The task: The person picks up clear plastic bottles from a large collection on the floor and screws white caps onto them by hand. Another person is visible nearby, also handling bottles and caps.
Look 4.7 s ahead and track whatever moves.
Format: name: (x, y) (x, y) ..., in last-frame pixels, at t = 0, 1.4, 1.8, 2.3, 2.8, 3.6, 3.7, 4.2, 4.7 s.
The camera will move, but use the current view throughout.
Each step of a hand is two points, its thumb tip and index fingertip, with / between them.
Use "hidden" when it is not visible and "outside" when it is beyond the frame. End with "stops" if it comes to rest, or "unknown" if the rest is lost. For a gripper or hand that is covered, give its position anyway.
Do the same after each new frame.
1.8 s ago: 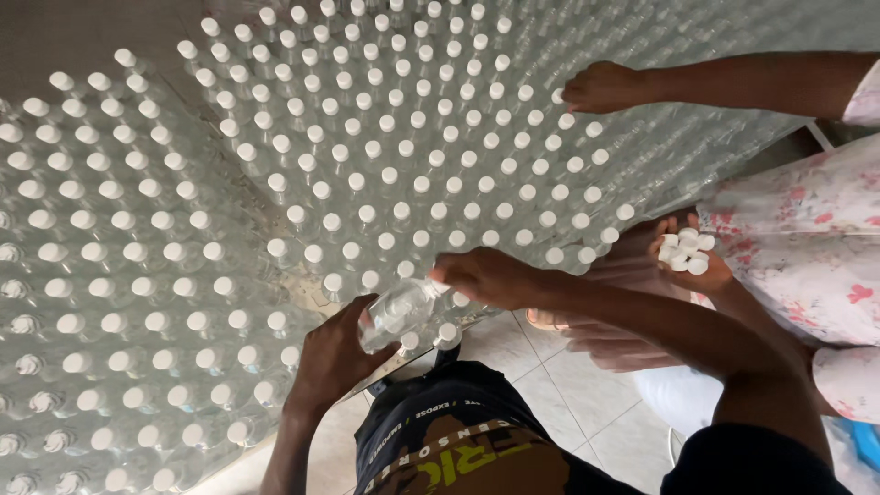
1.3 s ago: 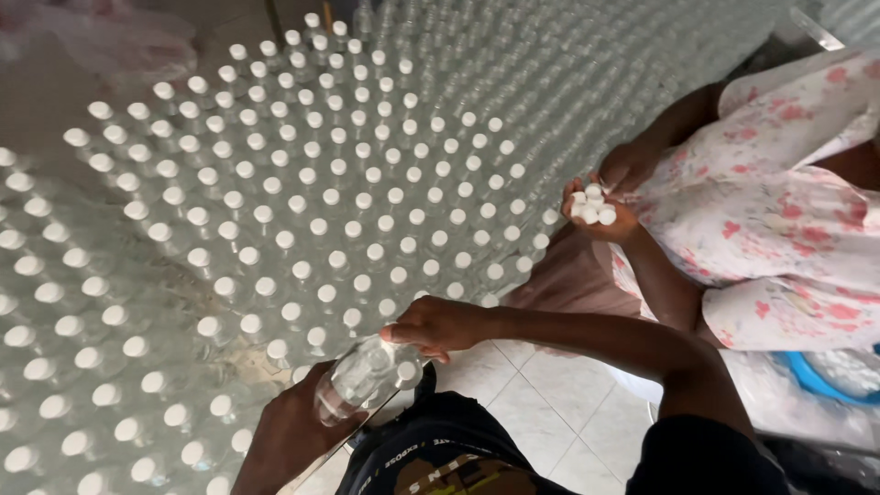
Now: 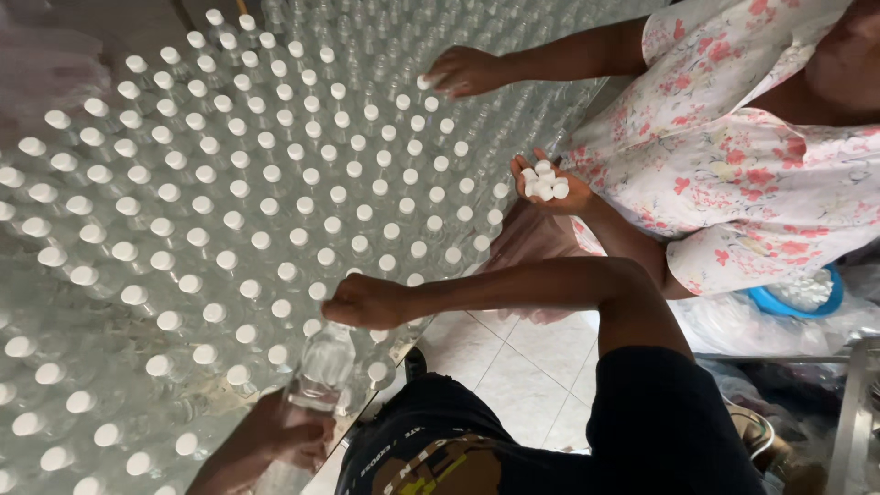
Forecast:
clear plastic bottle with white cap: (316, 392) (133, 448) (150, 417) stops
clear plastic bottle: hidden hidden hidden (156, 373) (240, 395) (293, 392) (293, 397) (321, 363) (345, 352)
white bottle cap: hidden hidden hidden (136, 360) (200, 321) (257, 327) (258, 333) (294, 306) (333, 291)
left hand: (334, 433)/(331, 404) outside/(304, 482) outside/(298, 494) outside (278, 402)/(249, 356) (326, 418)/(315, 361) (326, 420)/(320, 364) (374, 391)/(333, 353) (390, 369)/(343, 341)
right hand: (324, 310)/(366, 309) (154, 413)/(165, 394) (136, 391)/(135, 365) (142, 378)/(132, 351) (214, 341)/(190, 328) (285, 331)/(246, 315) (274, 349)/(233, 323) (287, 311)/(265, 302) (313, 301)/(295, 315)

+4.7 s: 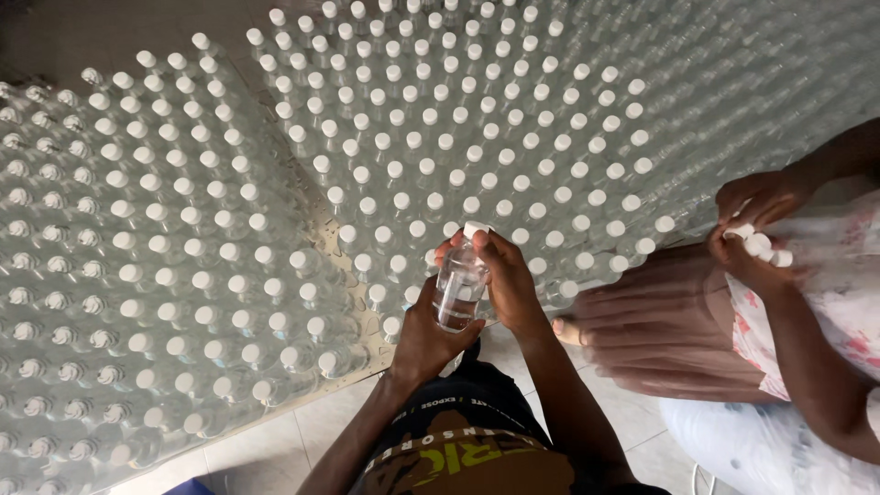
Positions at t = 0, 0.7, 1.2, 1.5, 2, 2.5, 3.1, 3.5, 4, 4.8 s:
clear plastic bottle: (459, 287) (475, 277) (477, 255) (472, 235) (497, 229) (508, 213) (497, 211) (494, 210) (495, 215) (493, 224)
white bottle cap: (476, 231) (496, 222) (492, 202) (477, 185) (506, 191) (515, 170) (502, 165) (499, 164) (502, 172) (504, 180)
left hand: (485, 325)/(454, 281) (502, 314)/(463, 273) (498, 286)/(472, 252) (499, 263)/(461, 224) (516, 263)/(474, 221) (526, 246)/(482, 211) (520, 246)/(476, 209) (521, 243)/(476, 207) (512, 250)/(469, 211) (513, 260)/(479, 216)
right hand: (466, 228)/(442, 233) (490, 226)/(462, 229) (480, 201)/(468, 206) (504, 223)/(483, 198) (530, 209)/(497, 189) (537, 195)/(514, 205) (527, 200)/(496, 182) (522, 200)/(492, 186) (526, 189)/(489, 175) (505, 233)/(496, 198)

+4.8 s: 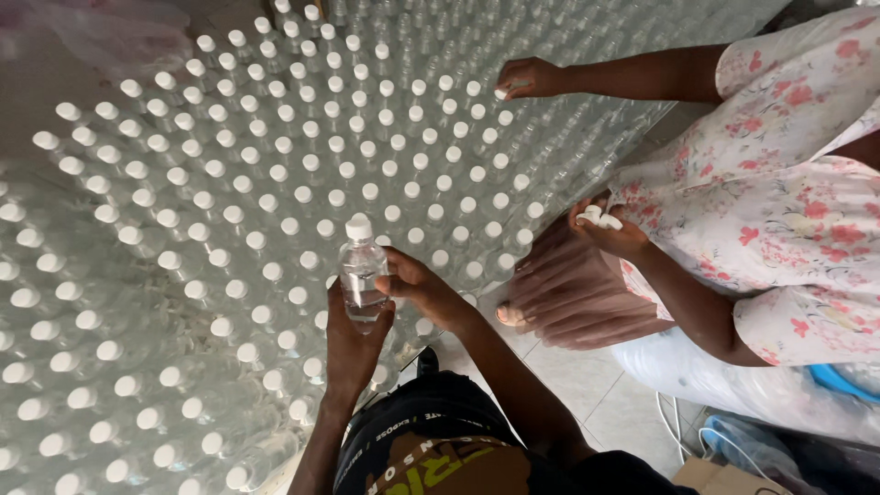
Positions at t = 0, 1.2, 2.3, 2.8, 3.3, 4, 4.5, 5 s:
clear plastic bottle: (363, 275) (252, 449) (456, 327) (500, 329) (572, 269) (571, 222) (563, 223) (573, 237)
white bottle cap: (359, 228) (246, 398) hidden hidden (508, 134) (532, 92) (555, 88) (543, 115)
left hand: (395, 304)/(351, 268) (255, 410)/(258, 380) (442, 323)/(460, 287) (485, 304)/(468, 294) (517, 146)/(516, 119) (529, 103)/(540, 87) (563, 94)/(560, 89) (554, 116)/(553, 110)
right hand: (372, 284)/(358, 248) (282, 447)/(290, 393) (433, 340)/(453, 293) (472, 336)/(495, 295) (543, 286)/(582, 267) (549, 231)/(581, 226) (539, 234)/(568, 231) (549, 249)/(580, 242)

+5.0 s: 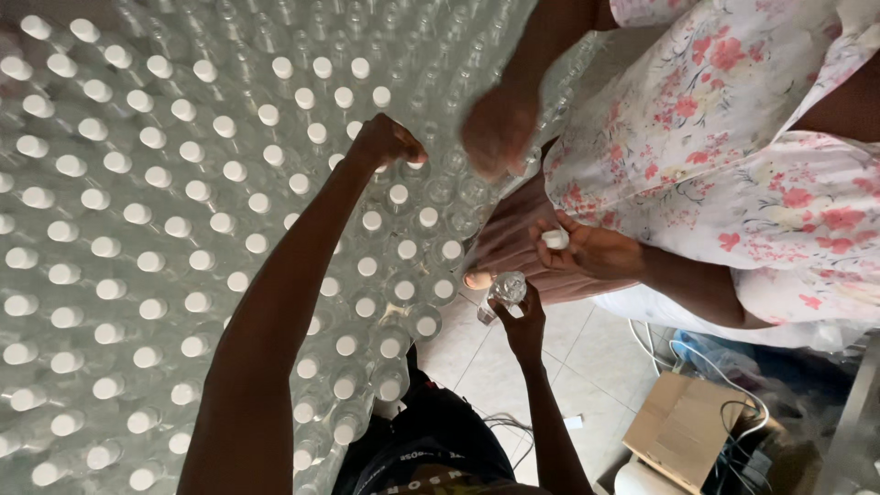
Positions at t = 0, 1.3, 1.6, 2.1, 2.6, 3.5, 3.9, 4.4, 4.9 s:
clear plastic bottle: (502, 296) (516, 317) (529, 299) (481, 363) stops
left hand: (427, 158)/(423, 150) (382, 368)/(374, 333) outside outside unknown
right hand: (487, 301)/(517, 277) (536, 309)/(544, 305) (535, 261)/(562, 240) (466, 268)/(480, 242) (490, 195)/(511, 181) outside outside/(139, 490) outside outside

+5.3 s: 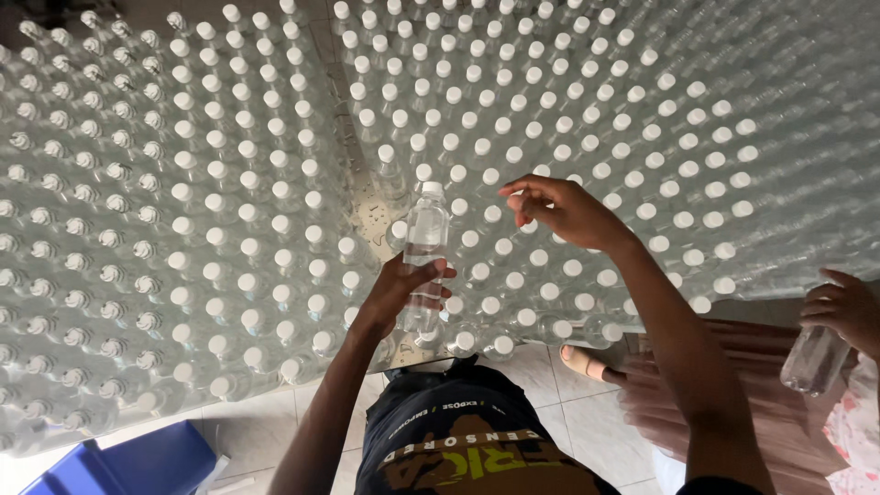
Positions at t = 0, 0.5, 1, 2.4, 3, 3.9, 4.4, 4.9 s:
clear plastic bottle with white cap: (425, 258) (441, 258) (446, 295) (421, 305) (328, 187) (349, 228) stops
clear plastic bottle with white cap: hidden hidden hidden hidden hidden (394, 183) (382, 232) (405, 273)
left hand: (445, 260)/(438, 254) (462, 271)/(449, 253) (451, 347)/(450, 287) (424, 337)/(412, 281) (286, 267)/(222, 215) (305, 362)/(290, 327) (416, 283)/(362, 205) (425, 260)/(421, 257)
right hand: (515, 205)/(501, 197) (497, 205)/(485, 191) (485, 261)/(508, 265) (479, 259)/(487, 264) (327, 160)/(352, 147) (384, 170)/(395, 158) (381, 204)/(384, 194) (491, 207)/(481, 197)

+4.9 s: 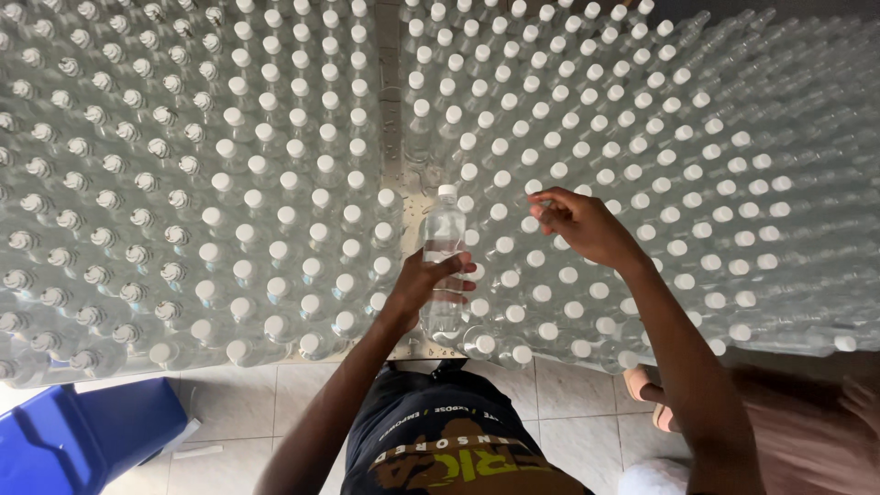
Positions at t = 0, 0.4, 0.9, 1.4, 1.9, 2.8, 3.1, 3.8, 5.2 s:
clear plastic bottle with white cap: (444, 264) (449, 265) (476, 301) (503, 328) (538, 327) (498, 312) (472, 198) (383, 175) (408, 174)
left hand: (470, 254)/(460, 250) (475, 259)/(463, 251) (484, 350)/(490, 298) (502, 374)/(527, 322) (542, 372)/(543, 322) (507, 315)/(517, 271) (454, 245)/(441, 167) (299, 310)/(285, 281) (518, 282)/(509, 249)
right hand: (542, 213)/(531, 202) (520, 219)/(511, 212) (524, 278)/(530, 267) (560, 331)/(554, 306) (590, 293)/(610, 323) (546, 273)/(566, 286) (502, 166)/(486, 169) (370, 167)/(382, 158) (556, 180)/(550, 159)

